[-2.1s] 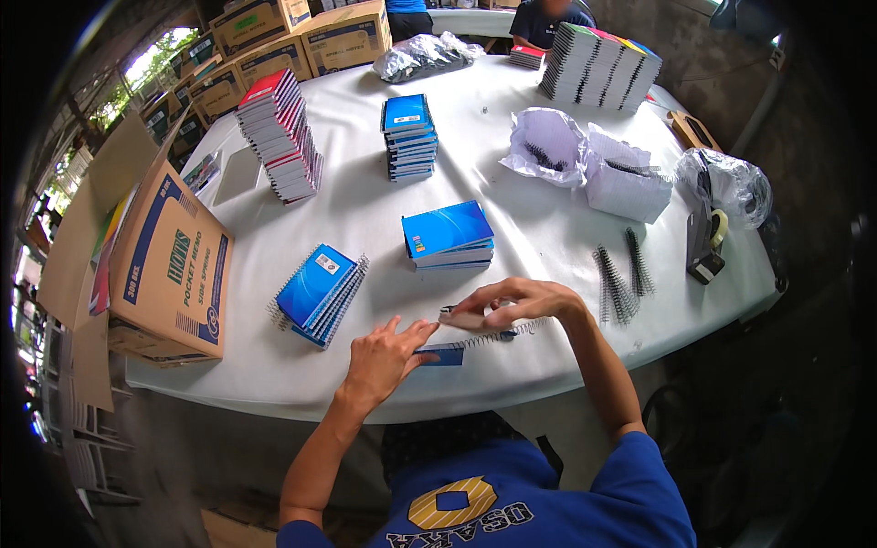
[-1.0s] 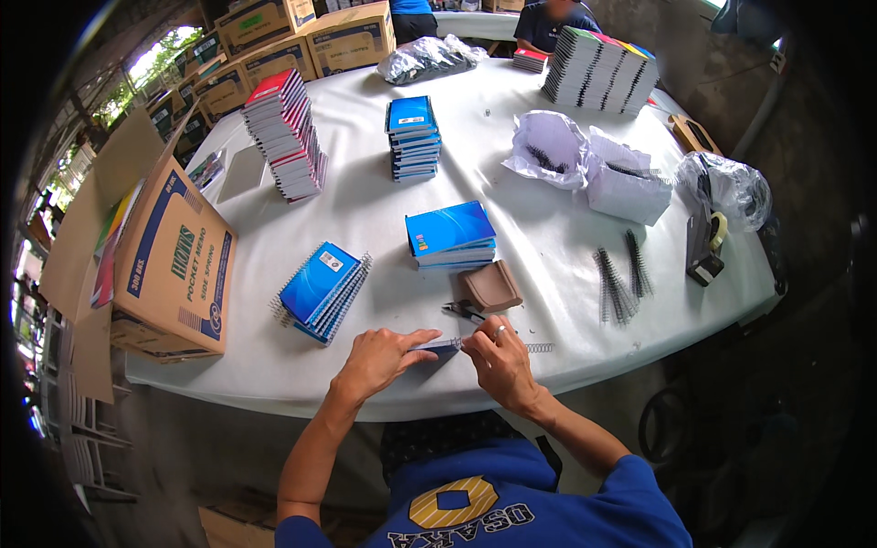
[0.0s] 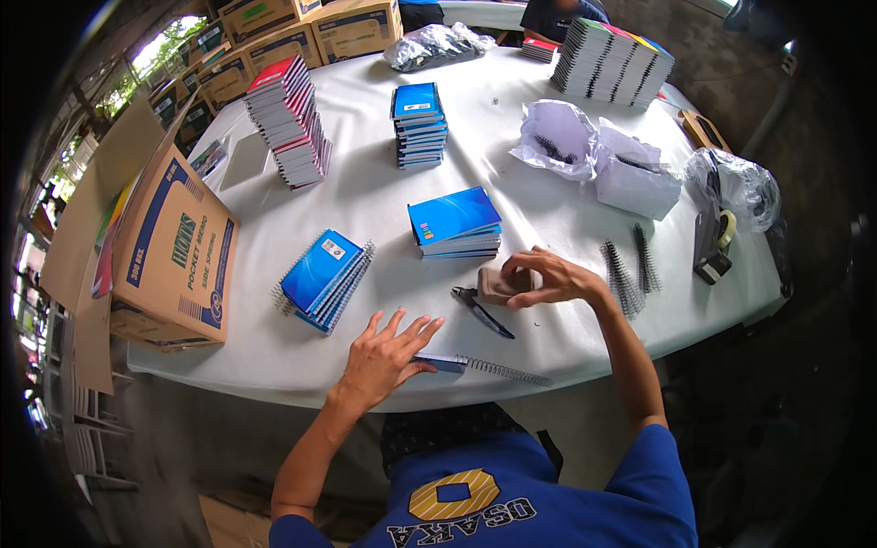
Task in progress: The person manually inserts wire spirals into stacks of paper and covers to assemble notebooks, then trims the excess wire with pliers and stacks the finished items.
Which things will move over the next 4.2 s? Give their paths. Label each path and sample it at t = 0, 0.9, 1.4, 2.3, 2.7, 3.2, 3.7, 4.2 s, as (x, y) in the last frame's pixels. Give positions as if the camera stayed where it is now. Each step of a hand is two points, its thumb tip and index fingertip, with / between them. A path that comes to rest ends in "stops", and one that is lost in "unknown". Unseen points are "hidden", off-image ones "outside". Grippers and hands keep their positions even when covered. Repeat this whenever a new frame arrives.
brown rubbing pad: (502, 285) (474, 326) (493, 296) (447, 322) (440, 323) (427, 312) (454, 300) (553, 258)
blue-handled pliers: (480, 308) (480, 308) (480, 308) (480, 308) (480, 308) (480, 308) (480, 308) (476, 286)
blue notebook: (436, 363) (432, 344) (428, 351) (423, 341) (419, 336) (422, 337) (421, 340) (418, 298)
black wire spiral: (502, 370) (493, 359) (479, 361) (474, 344) (464, 343) (441, 335) (431, 336) (432, 307)
left hand: (430, 374)/(441, 319) (430, 356)/(435, 324) (425, 364)/(430, 336) (425, 344)/(401, 269) (422, 340)/(371, 274) (417, 339)/(371, 276) (403, 337)/(381, 278) (421, 329)/(406, 288)
right hand: (512, 308)/(509, 284) (485, 341)/(464, 326) (499, 309)/(485, 296) (467, 327)/(447, 319) (465, 327)/(443, 319) (441, 318)/(439, 310) (469, 307)/(458, 294) (488, 304)/(476, 278)

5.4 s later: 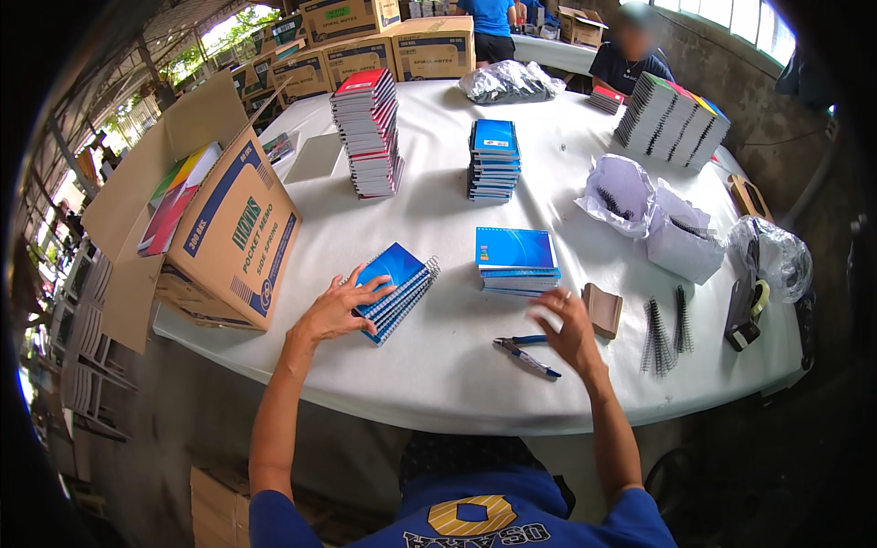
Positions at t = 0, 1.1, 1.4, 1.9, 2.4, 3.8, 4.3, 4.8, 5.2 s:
brown rubbing pad: (602, 310) (602, 310) (602, 310) (602, 310) (602, 310) (602, 310) (538, 353) (511, 347) (508, 344)
blue notebook: (514, 248) (474, 362) (499, 358) (489, 371) (493, 366) (469, 367) (478, 379) (473, 365) (479, 360)
black wire spiral: hidden hidden hidden (649, 309) (606, 333) (519, 373) (539, 386) (523, 383) (526, 362)
left hand: (372, 334)/(389, 288) (452, 373)/(423, 312) (505, 367)/(505, 315) (485, 368)/(508, 341) (498, 368)/(506, 332) (493, 379)/(508, 354) (476, 386)/(491, 333) (474, 377)/(477, 328) (474, 366)/(481, 314)
right hand: (529, 316)/(531, 304) (490, 373)/(495, 358) (498, 367)/(500, 350) (645, 305)/(651, 306) (584, 328)/(584, 315) (519, 378)/(521, 371) (558, 363)/(533, 344) (521, 365)/(500, 344) (528, 356)/(496, 337)

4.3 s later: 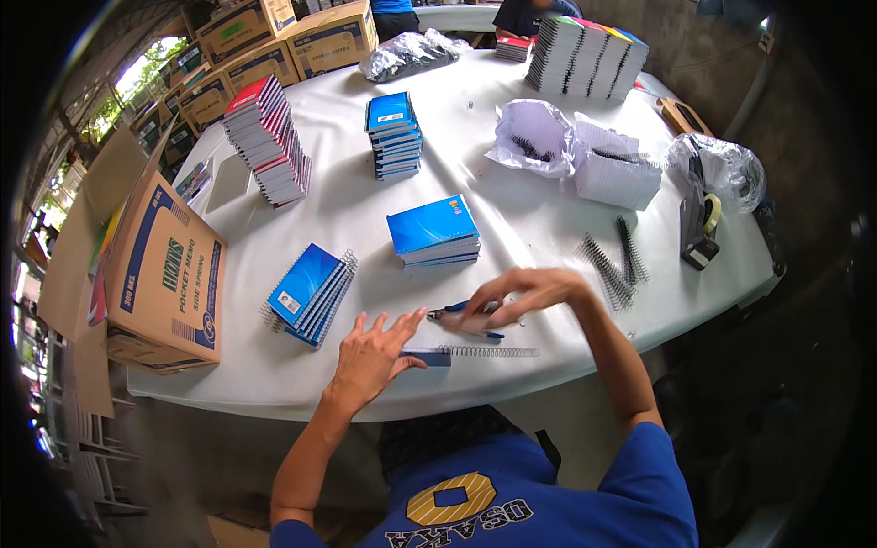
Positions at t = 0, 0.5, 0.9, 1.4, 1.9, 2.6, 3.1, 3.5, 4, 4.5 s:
brown rubbing pad: (469, 321) (441, 320) (432, 318) (441, 305) (423, 310) (421, 328) (406, 330) (388, 327) (478, 288) (522, 259)
blue notebook: (418, 359) (412, 346) (415, 340) (416, 331) (407, 334) (405, 358) (401, 355) (403, 354) (404, 353) (390, 345)
black wire spiral: (486, 352) (466, 352) (460, 331) (452, 337) (445, 344) (440, 354) (426, 354) (411, 350) (411, 346) (382, 335)
left hand: (422, 365)/(423, 309) (419, 357)/(410, 307) (416, 347)/(409, 292) (400, 351)/(403, 316) (407, 341)/(408, 291) (400, 365)/(402, 322) (399, 355)/(360, 291) (400, 351)/(356, 290) (384, 357)/(382, 305) (388, 353)/(395, 324)
right hand: (494, 326)/(468, 311) (458, 335)/(436, 317) (460, 326)/(427, 312) (465, 311)/(439, 301) (452, 320)/(426, 306) (442, 340)/(418, 319) (431, 335)/(407, 320) (411, 330)/(394, 318) (494, 306)/(486, 275) (412, 336)/(399, 325)

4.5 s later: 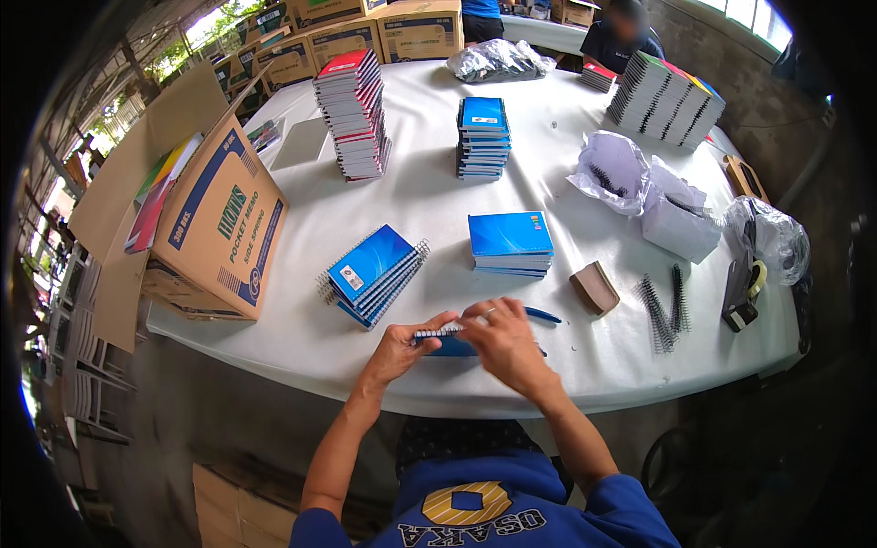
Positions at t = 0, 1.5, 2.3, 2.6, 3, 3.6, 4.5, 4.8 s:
blue notebook: (449, 342) (409, 270) (368, 258) stops
blue notebook: (510, 233) (510, 233) (510, 234) (514, 238) (460, 301) (457, 347) (474, 350) (473, 349)
black wire spiral: (445, 332) (397, 259) (353, 244) stops
black wire spiral: hidden hidden hidden hidden hidden hidden (650, 290) (575, 314)
left hand: (443, 350)/(452, 323) (343, 269)/(387, 238) (367, 259)/(371, 226) (433, 267)/(411, 209) (443, 309)/(447, 267) (451, 359)/(384, 287) (488, 352)/(497, 310) (488, 351)/(495, 308)
right hand: (469, 337)/(460, 325) (429, 300)/(426, 270) (536, 224)/(556, 228) (546, 231)/(554, 233) (499, 313)/(511, 280) (474, 356)/(478, 343) (647, 279)/(651, 281) (561, 321)/(558, 303)

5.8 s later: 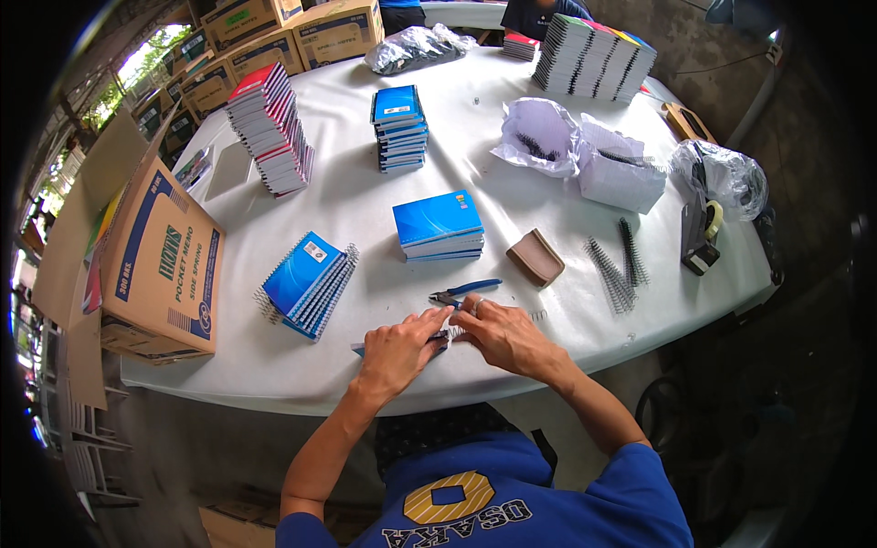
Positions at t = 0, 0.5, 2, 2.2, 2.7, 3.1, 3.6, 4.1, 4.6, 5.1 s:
brown rubbing pad: (536, 259) (529, 261) (424, 319) (415, 313) (409, 314) (509, 260) (509, 268) (509, 268) (509, 268) (541, 249)
blue-handled pliers: (462, 293) (462, 293) (462, 293) (462, 293) (462, 293) (462, 293) (424, 341) (419, 357) (454, 323) (464, 320)
blue notebook: (415, 342) (419, 353) (405, 342) (406, 341) (412, 340) (413, 343) (390, 301) (391, 298) (307, 276) (304, 276)
black wire spiral: (473, 330) (486, 364) (444, 336) (430, 332) (417, 329) (416, 329) (404, 305) (404, 299) (318, 291) (314, 294)
left hand: (442, 348)/(449, 307) (446, 369)/(464, 327) (405, 347)/(372, 272) (400, 343)/(359, 279) (398, 341)/(360, 281) (385, 348)/(395, 311) (406, 339)/(386, 300) (394, 330)/(382, 293) (298, 344)/(304, 288) (421, 212)/(370, 189)
right hand: (463, 337)/(458, 323) (544, 273)/(523, 255) (438, 319)/(426, 312) (438, 308)/(414, 309) (424, 318)/(412, 309) (512, 276)/(512, 237) (434, 360)/(419, 335) (423, 358)/(410, 342) (465, 324)/(462, 300) (547, 248)/(560, 229)

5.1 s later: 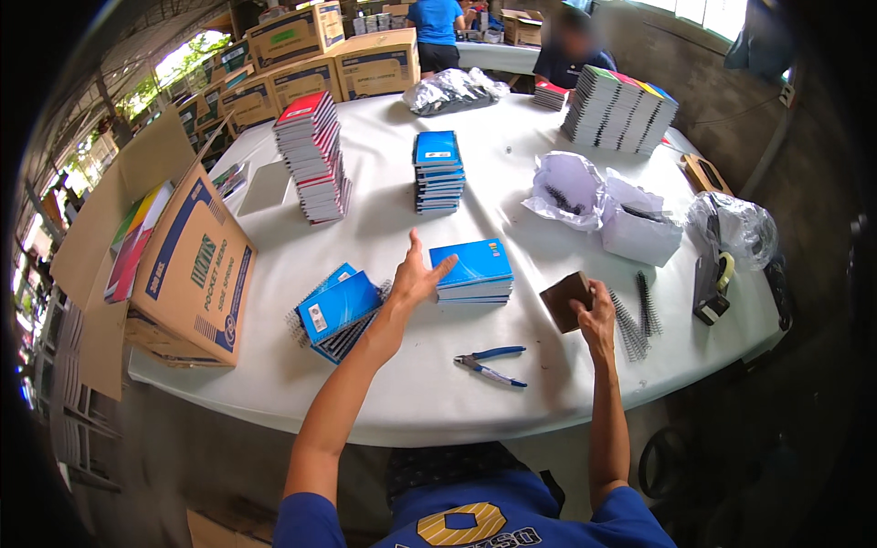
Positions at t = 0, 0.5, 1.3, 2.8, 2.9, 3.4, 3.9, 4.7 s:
brown rubbing pad: (566, 301) (591, 316) (591, 316) (591, 316) (591, 316) (591, 316) (587, 318) (494, 366)
blue-handled pliers: (488, 363) (507, 333) (542, 334) stops
blue notebook: (470, 262) (460, 250) (453, 370) (474, 369) (474, 369) (478, 369) (455, 386) (461, 382)
black wire spiral: hidden hidden hidden (539, 356) (538, 358) (506, 361) (527, 401) (521, 381)
left hand: (459, 258)/(410, 230) (449, 244)/(438, 234) (437, 383)/(424, 326) (478, 369)/(490, 335) (478, 370)/(489, 336) (484, 370)/(489, 333) (492, 402)/(500, 372) (463, 392)/(465, 329)
right hand: (571, 300)/(584, 283) (502, 351)/(501, 326) (480, 374)/(476, 356) (508, 363)/(504, 347) (506, 365)/(502, 352) (509, 366)/(513, 354) (579, 342)/(566, 313) (510, 374)/(485, 358)

